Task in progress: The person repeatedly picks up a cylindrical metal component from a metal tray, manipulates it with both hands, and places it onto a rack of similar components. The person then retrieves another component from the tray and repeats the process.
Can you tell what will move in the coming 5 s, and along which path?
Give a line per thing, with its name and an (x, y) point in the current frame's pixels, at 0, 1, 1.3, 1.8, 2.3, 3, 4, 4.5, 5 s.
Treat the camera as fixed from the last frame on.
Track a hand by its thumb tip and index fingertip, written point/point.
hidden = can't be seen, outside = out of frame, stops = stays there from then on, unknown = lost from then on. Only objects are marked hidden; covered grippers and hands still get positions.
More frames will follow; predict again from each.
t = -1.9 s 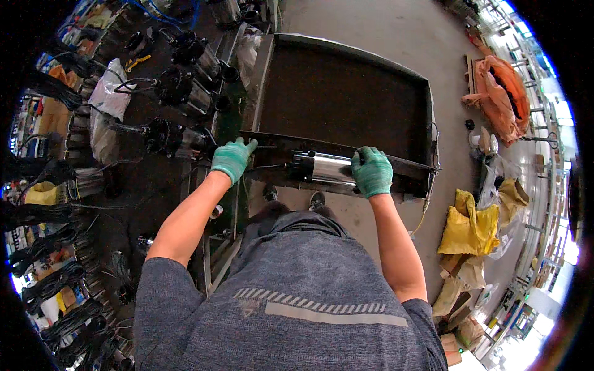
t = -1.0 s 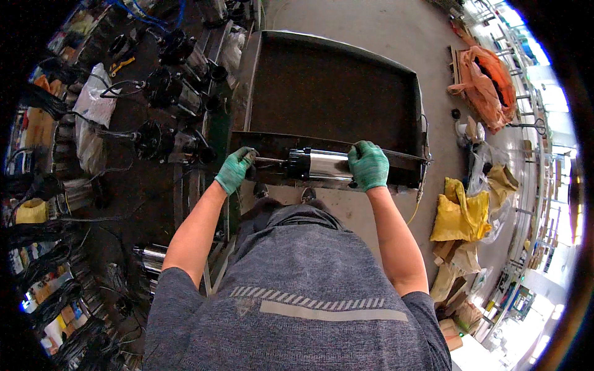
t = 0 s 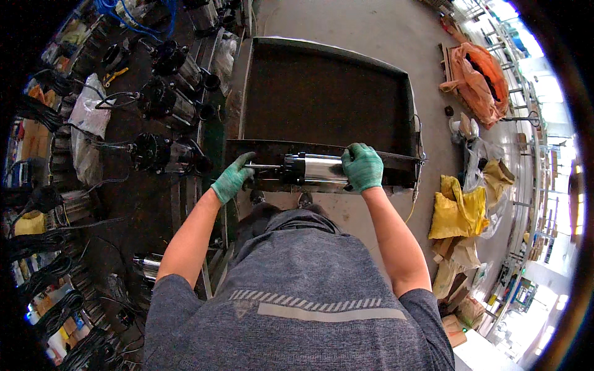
steel cylindrical pump with black ends: (322, 169) (325, 169) (324, 170) (326, 171) (326, 171) (325, 170) (333, 171) (343, 172) (343, 172)
air chuck with yellow hose: (418, 177) (418, 177) (418, 177) (418, 177) (418, 177) (418, 177) (418, 177) (409, 178) (318, 174)
left hand: (256, 172)/(256, 159) (250, 173)/(243, 165) (249, 168)/(247, 164) (251, 149)/(251, 169) (253, 167)/(256, 166) (256, 163)/(249, 174) (243, 168)/(243, 154) (230, 181)/(221, 164) (319, 163)/(313, 144)
right hand: (347, 151)/(351, 153) (342, 153)/(347, 155) (340, 152)/(344, 153) (343, 153)/(348, 155) (343, 153)/(348, 155) (347, 152)/(350, 153) (341, 151)/(344, 150) (406, 185)/(409, 188) (315, 196)/(316, 185)

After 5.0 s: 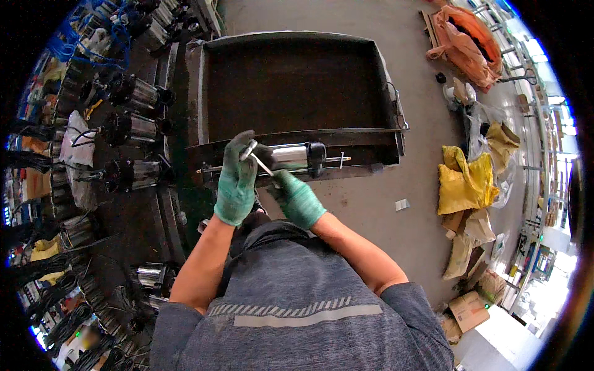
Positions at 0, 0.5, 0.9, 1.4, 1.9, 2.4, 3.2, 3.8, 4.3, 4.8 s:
steel cylindrical pump with black ends: (290, 158) (273, 159) (279, 159) (278, 158) (279, 159) (284, 158) (284, 158) (274, 157) (294, 145) (302, 96)
metal tube fitting with valve: (212, 170) (212, 170) (212, 170) (212, 170) (212, 170) (212, 170) (212, 170) (212, 170) (231, 172) (252, 103)
air chuck with yellow hose: (264, 166) (193, 207) (199, 207) (198, 206) (195, 206) (295, 149) (402, 152) hidden hidden (389, 147)
left hand: (251, 155)/(246, 137) (185, 162)/(190, 167) (198, 161)/(203, 167) (203, 162)/(207, 169) (197, 159)/(200, 166) (285, 114)/(284, 102) (263, 198)/(253, 194) (261, 290)/(261, 266) (203, 186)/(198, 175) (225, 125)/(218, 128)
right hand: (276, 188)/(274, 176) (294, 144)/(297, 137) (306, 139)/(307, 136) (305, 136)/(307, 135) (303, 139)/(305, 136) (297, 173)/(298, 161) (400, 168)/(406, 164) (319, 153)/(320, 134) (346, 134)/(336, 132) (335, 90)/(337, 82)

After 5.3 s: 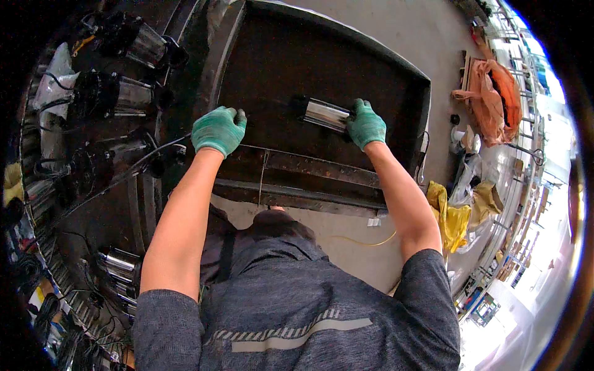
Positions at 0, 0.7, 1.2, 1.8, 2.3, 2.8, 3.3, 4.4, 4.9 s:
left hand: (241, 112)/(231, 121) (236, 114)/(225, 125) (233, 112)/(221, 122) stops
right hand: (349, 118)/(355, 103) (386, 141)/(389, 132) (393, 150)/(394, 155) stops

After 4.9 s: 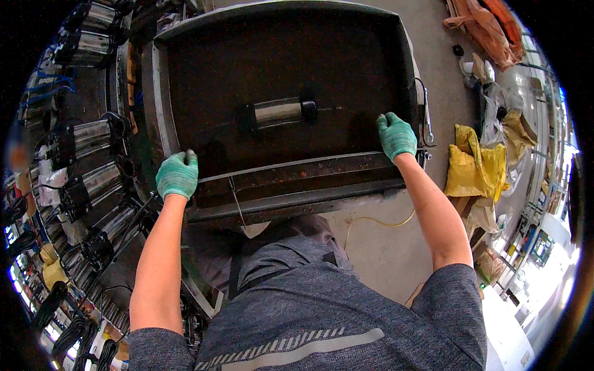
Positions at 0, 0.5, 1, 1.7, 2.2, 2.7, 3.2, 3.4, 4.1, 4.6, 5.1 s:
steel cylindrical pump with black ends: (278, 112) (278, 112) (278, 112) (278, 112) (278, 112) (278, 112) (278, 112) (278, 112) (286, 113) (275, 189) (277, 198)
metal tube fitting with valve: hidden hidden hidden hidden hidden hidden hidden hidden (216, 130) (177, 213) (198, 214)
left hand: (190, 150)/(186, 161) (190, 149)/(187, 161) (191, 150)/(187, 161) (190, 149)/(187, 160) (190, 149)/(187, 161) (191, 149)/(188, 162) (197, 146)/(192, 156) (199, 149)/(191, 153) (174, 143)/(174, 145) (112, 239)/(117, 240) (156, 257)/(156, 255)
right hand: (382, 115)/(386, 120) (381, 116)/(386, 120) (382, 116)/(387, 120) (382, 116)/(386, 120) (381, 115)/(386, 120) (382, 114)/(387, 120) (346, 109)/(357, 99) (311, 108)/(324, 94) (319, 99)/(324, 72) (330, 163)/(330, 155) (308, 197)/(313, 185)

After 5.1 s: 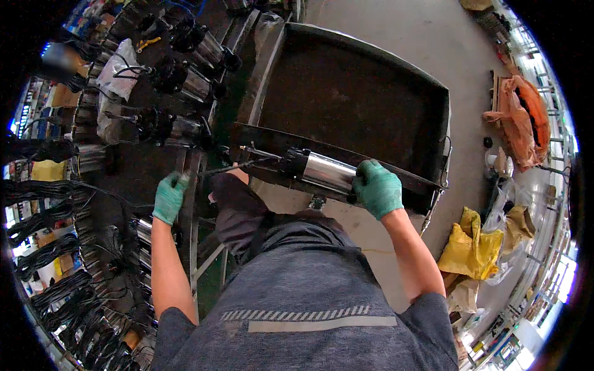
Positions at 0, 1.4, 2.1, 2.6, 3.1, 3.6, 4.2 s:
metal tube fitting with valve: (262, 153) (262, 157) (261, 158) (262, 157) (261, 158) (248, 141) (246, 135)
left hand: (188, 177)/(185, 178) (251, 159)/(252, 149) (253, 147)/(252, 153) (255, 144)/(253, 154) (250, 143)/(250, 148) (232, 130)/(234, 146) (261, 175)/(258, 142)
right hand: (356, 178)/(362, 171) (351, 182)/(357, 178) (353, 181)/(358, 179) (357, 182)/(359, 177) (355, 180)/(358, 179) (355, 181)/(358, 177) (387, 164)/(387, 164)

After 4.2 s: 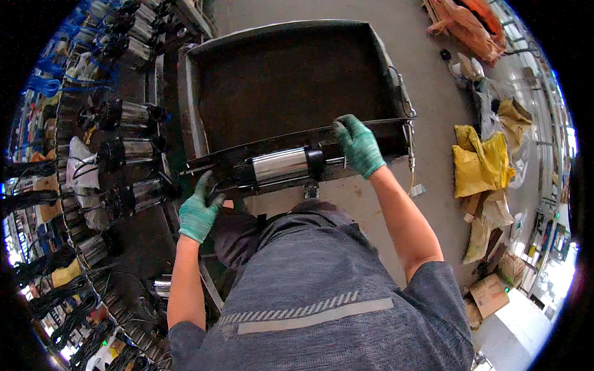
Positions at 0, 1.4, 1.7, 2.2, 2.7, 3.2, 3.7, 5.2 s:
steel cylindrical pump with black ends: (280, 166) (280, 165) (282, 163) (277, 166) (275, 165) (275, 165) (354, 167) (283, 170)
left hand: (225, 198)/(208, 170) (252, 183)/(239, 158) (259, 185)/(242, 160) (251, 187)/(235, 159) (250, 186)/(235, 159) (245, 182)/(235, 159) (228, 195)/(221, 160) (195, 189)/(188, 171)
right hand: (333, 127)/(337, 126) (340, 162)/(328, 150) (344, 162)/(342, 150) (343, 150)/(336, 156) (341, 167)/(321, 148) (344, 150)/(337, 145) (408, 144)/(408, 140) (318, 154)/(330, 143)

